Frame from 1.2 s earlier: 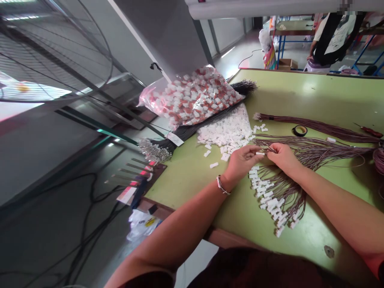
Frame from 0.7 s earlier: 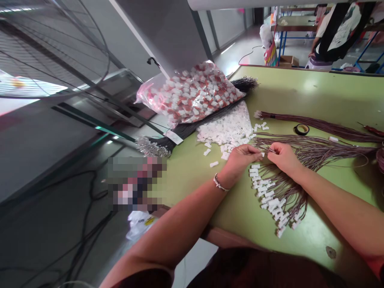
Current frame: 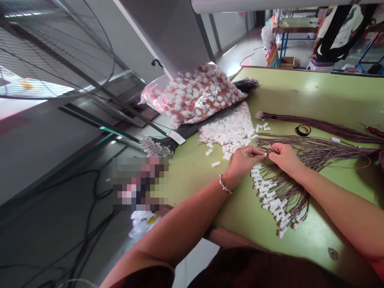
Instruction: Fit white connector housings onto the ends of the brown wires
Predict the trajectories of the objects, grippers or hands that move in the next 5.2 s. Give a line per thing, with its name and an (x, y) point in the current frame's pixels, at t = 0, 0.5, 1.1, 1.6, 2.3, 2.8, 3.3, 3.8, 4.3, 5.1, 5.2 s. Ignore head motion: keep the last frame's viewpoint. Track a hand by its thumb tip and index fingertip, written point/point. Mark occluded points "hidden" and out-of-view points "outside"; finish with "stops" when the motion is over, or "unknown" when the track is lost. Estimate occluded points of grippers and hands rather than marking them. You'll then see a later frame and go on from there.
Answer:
white connector housing: (265, 155) (274, 189) (258, 176) stops
white connector housing: hidden hidden hidden hidden (256, 152) (259, 152) (261, 155) (263, 158) stops
brown wire: (272, 151) (283, 184) hidden hidden hidden hidden hidden hidden hidden hidden hidden
brown wire: hidden (275, 147) (270, 149) (269, 150) (270, 150) (270, 151) (270, 152) (270, 154) (270, 153) stops
left hand: (266, 158)/(263, 156) (271, 190)/(274, 194) (251, 150)/(254, 152) (250, 153)/(252, 156) (257, 149)/(253, 150) (259, 152)/(256, 152) (262, 154)/(260, 156) (264, 159)/(262, 160) (262, 157)/(262, 156) (259, 157)/(262, 158) (260, 157)/(264, 159)

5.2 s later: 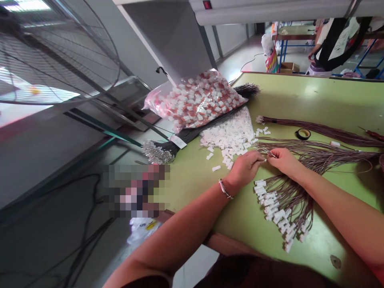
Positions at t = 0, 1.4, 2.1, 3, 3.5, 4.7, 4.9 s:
white connector housing: (264, 160) (262, 159) (263, 158) (265, 158) (266, 158) (261, 159) (278, 193)
brown wire: (272, 155) (273, 156) (272, 155) (273, 156) (272, 157) (270, 154) (286, 190)
left hand: (260, 161)/(264, 163) (262, 161)/(263, 158) (264, 155)/(263, 157) (264, 158)/(263, 158) (265, 160)/(266, 161) (264, 161)/(263, 166) (276, 192)/(278, 193)
right hand: (267, 160)/(270, 163) (270, 158)/(272, 161) (270, 159)/(271, 161) (270, 159)/(271, 162) (269, 161)/(269, 162) (269, 155)/(270, 159) (268, 152)/(267, 152)

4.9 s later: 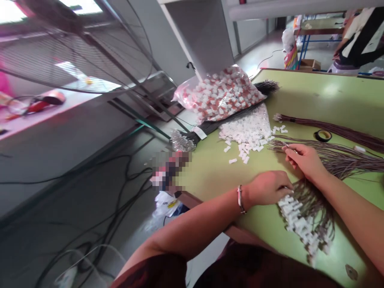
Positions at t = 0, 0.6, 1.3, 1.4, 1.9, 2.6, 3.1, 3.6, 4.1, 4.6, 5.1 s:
white connector housing: (291, 192) (273, 177) stops
brown wire: (289, 148) (284, 157) (283, 158) (283, 159) (286, 154) (286, 154) (285, 155) (286, 154) (286, 154) (285, 157) (286, 153)
left hand: (290, 190)/(291, 192) (247, 160)/(250, 161) (274, 158)/(271, 162) (274, 158)/(271, 161) (278, 158)/(273, 162) (273, 156)/(268, 156) (275, 158)/(269, 157) (277, 161)/(273, 156) (277, 161)/(272, 156) (281, 161)/(274, 160) (276, 162)/(273, 161)
right hand: (285, 151)/(283, 151) (281, 160)/(282, 162) (280, 162)/(281, 164) (280, 163)/(280, 164) (282, 157)/(283, 158) (284, 156)/(284, 159) (283, 158)/(284, 159) (283, 157)/(283, 159) (284, 158)/(284, 159) (281, 160)/(281, 162) (283, 154)/(284, 159)

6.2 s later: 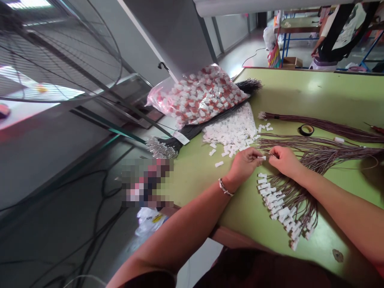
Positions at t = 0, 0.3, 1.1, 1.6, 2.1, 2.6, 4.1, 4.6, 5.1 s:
white connector housing: (262, 158) (265, 158) (262, 180) stops
white connector housing: hidden hidden hidden (235, 152) (238, 156) (258, 157) (263, 156) (266, 158) (263, 156)
brown wire: (272, 155) (272, 155) (277, 181) hidden hidden hidden hidden hidden hidden
brown wire: hidden hidden (276, 147) (273, 149) (272, 153) (272, 152) (273, 154) (273, 154) (269, 156)
left hand: (263, 160)/(261, 158) (263, 160)/(264, 161) (266, 182)/(267, 181) (236, 155)/(236, 152) (240, 157)/(242, 157) (260, 155)/(259, 159) (264, 155)/(260, 158) (266, 158)/(264, 159) (265, 152)/(259, 155)
right hand: (270, 159)/(271, 160) (270, 157)/(272, 160) (269, 150)/(269, 154) (269, 153)/(268, 154) (268, 156)/(268, 158) (271, 156)/(271, 158) (270, 159)/(271, 160) stops

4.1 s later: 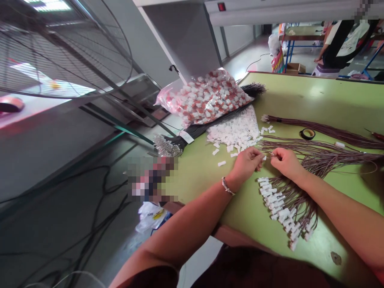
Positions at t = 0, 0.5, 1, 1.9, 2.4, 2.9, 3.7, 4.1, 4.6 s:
white connector housing: (264, 158) (267, 159) (265, 157) (267, 159) (269, 158) (267, 159) (260, 168) stops
white connector housing: hidden hidden hidden hidden hidden hidden (237, 154) (252, 156) (262, 156)
brown wire: (274, 156) (274, 156) (270, 158) (274, 156) (275, 155) (275, 155) (271, 169) stops
left hand: (266, 156)/(262, 159) (267, 159)/(265, 160) (266, 153)/(261, 157) (268, 158)/(264, 160) (265, 159)/(265, 161) (265, 156)/(262, 158) (235, 158)/(240, 156) (249, 157)/(249, 154) (263, 157)/(258, 154)

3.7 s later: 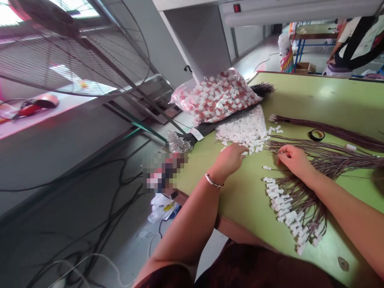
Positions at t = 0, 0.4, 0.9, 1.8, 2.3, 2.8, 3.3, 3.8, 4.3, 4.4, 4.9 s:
white connector housing: (245, 153) (260, 155) (269, 156) (271, 156) (273, 159) (270, 158) (274, 160) (267, 169) stops
white connector housing: (230, 161) (230, 161) (230, 161) (230, 161) (230, 161) (230, 161) (230, 161) (230, 161) (233, 158) (247, 157) (274, 151)
brown wire: (282, 154) (283, 153) (282, 154) (281, 157) (280, 158) (283, 156) (281, 157) (280, 172) (280, 172) (280, 172) hidden
left hand: (243, 156)/(248, 154) (257, 156)/(257, 153) (271, 157)/(266, 154) (273, 159)/(269, 155) (274, 161)/(274, 159) (272, 160)/(273, 156) (270, 162)/(279, 161) (253, 169)/(257, 166) (237, 160)/(238, 159) (248, 155)/(247, 154) (276, 148)/(272, 152)
right hand: (279, 156)/(277, 155) (279, 155)/(278, 158) (280, 157)/(278, 160) (278, 160)/(278, 162) (279, 161)/(279, 164) (281, 161)/(281, 164) (280, 161)/(281, 164) (282, 151)/(278, 148) (280, 158)/(283, 156) stops

